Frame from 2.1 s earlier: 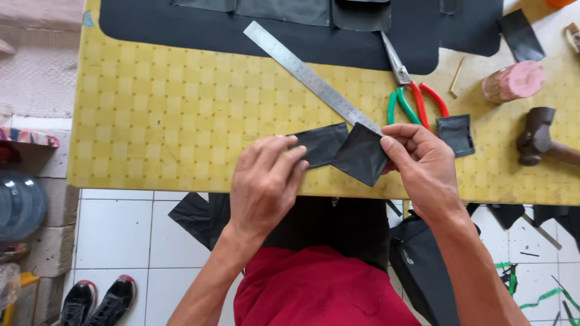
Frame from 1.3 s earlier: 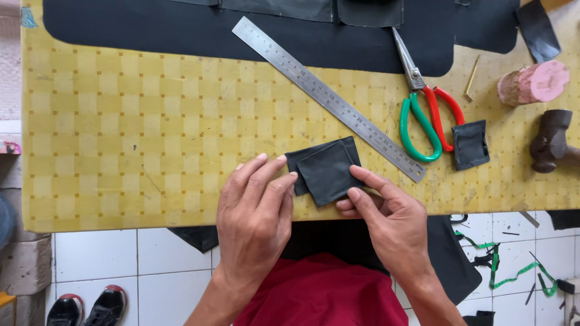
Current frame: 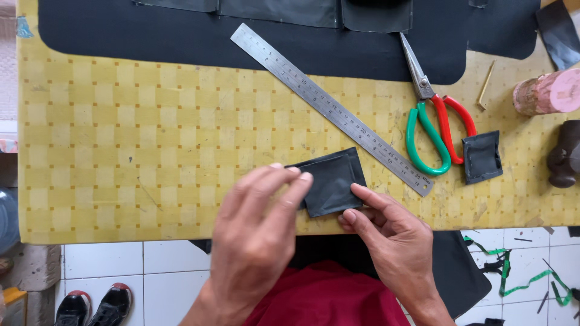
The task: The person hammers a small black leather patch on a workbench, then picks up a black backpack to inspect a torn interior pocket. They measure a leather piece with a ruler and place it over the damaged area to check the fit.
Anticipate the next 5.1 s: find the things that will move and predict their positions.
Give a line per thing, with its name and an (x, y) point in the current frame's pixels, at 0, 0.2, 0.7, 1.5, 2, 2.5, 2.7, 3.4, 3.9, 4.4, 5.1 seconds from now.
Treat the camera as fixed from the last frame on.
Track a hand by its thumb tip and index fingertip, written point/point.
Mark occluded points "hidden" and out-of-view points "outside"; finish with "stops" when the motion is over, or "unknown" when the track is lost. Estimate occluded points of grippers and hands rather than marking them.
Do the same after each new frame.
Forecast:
small square black leather piece: (328, 186) (333, 182) (331, 179) (334, 179) (329, 183) (329, 183) (331, 181) (333, 177) (331, 176) (331, 173) (331, 170)
left hand: (288, 193)/(307, 177) (321, 204)/(331, 183) (339, 205)/(337, 179) (334, 203)/(337, 178) (296, 185)/(303, 164) (286, 175)/(299, 159) (282, 172)/(304, 162) (297, 176)/(302, 162) (300, 186)/(300, 164) (301, 173)/(299, 166) (296, 174)/(302, 163)
right hand: (348, 216)/(355, 186) (349, 216)/(356, 186) (349, 214)/(353, 184) (349, 214)/(353, 185) (351, 212)/(352, 185) (352, 209)/(355, 184) (354, 207)/(356, 181) (351, 202)/(344, 183) (347, 192)/(346, 177) (356, 186)/(355, 177) (346, 183)/(348, 168)

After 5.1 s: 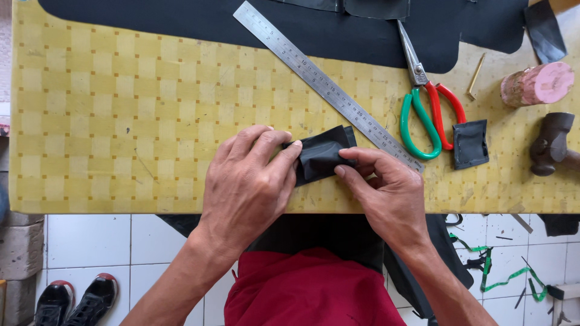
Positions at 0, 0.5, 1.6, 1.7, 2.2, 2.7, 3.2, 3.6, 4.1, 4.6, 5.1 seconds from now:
left hand: (290, 156)/(296, 146) (304, 174)/(297, 145) stops
right hand: (338, 169)/(341, 154) (338, 169)/(342, 154) (354, 161)/(351, 147) (354, 159)/(350, 151) (353, 162)/(347, 145) (349, 169)/(339, 138) (344, 169)/(338, 140) (343, 169)/(339, 142) (344, 164)/(342, 146) (344, 164)/(344, 151) (345, 164)/(345, 152)

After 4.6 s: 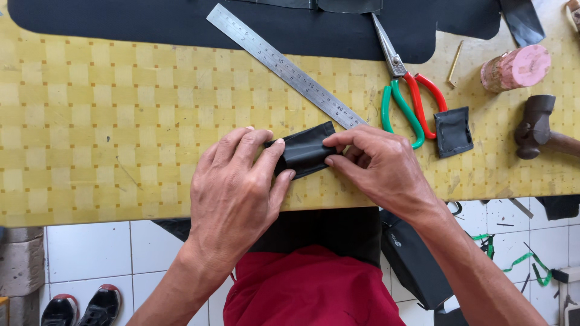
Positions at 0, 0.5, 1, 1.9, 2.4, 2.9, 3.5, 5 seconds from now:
small square black leather piece: (306, 149) (306, 149) (307, 149) (311, 149) (320, 152) (316, 157) (308, 155) (352, 137)
left hand: (286, 172)/(280, 147) (287, 171)/(280, 146) (287, 170)/(281, 147) (289, 167)/(286, 147) (289, 172)/(288, 150) (286, 173)/(286, 152) (288, 176)/(282, 151) (245, 159)/(251, 141)
right hand: (328, 159)/(326, 147) (328, 159)/(327, 147) (330, 158)/(328, 147) (371, 145)/(377, 129) (347, 169)/(358, 131) (349, 166)/(346, 144) (337, 162)/(331, 149) (374, 151)/(380, 142)

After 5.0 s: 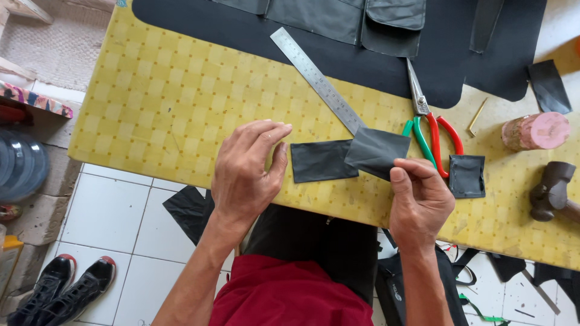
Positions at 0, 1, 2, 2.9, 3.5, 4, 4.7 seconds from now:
small square black leather piece: (377, 152) (397, 141) (402, 143) (402, 144) (382, 148) (332, 172) (318, 161)
left hand: (282, 144)/(292, 128) (280, 148)/(281, 123) (285, 146)/(288, 129) (285, 146)/(290, 131) (285, 146)/(288, 129) (368, 174)/(378, 149) (360, 157)/(365, 152)
right hand: (395, 168)/(402, 161) (412, 164)/(452, 142) (420, 164)/(457, 146) (418, 164)/(455, 145) (402, 172)/(449, 146) (366, 187)/(396, 143) (371, 172)/(377, 159)

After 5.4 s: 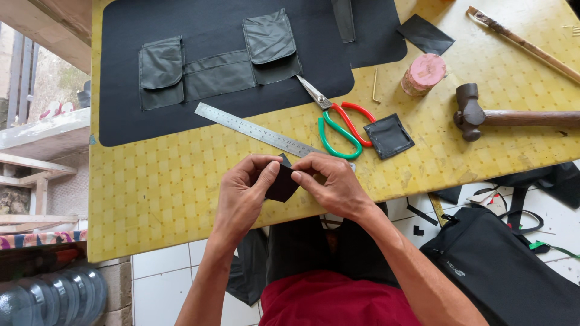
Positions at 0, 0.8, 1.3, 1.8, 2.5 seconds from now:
small square black leather piece: (282, 183) (276, 185) (285, 190) (309, 180) (309, 180)
left hand: (277, 163)/(282, 157) (267, 159)/(272, 157) (267, 175)/(266, 159) (270, 168)/(269, 152) (253, 200)/(238, 174)
right hand: (292, 172)/(287, 171) (294, 171)/(290, 172) (333, 157)/(333, 147) (334, 147)/(332, 135) (311, 159)/(308, 137)

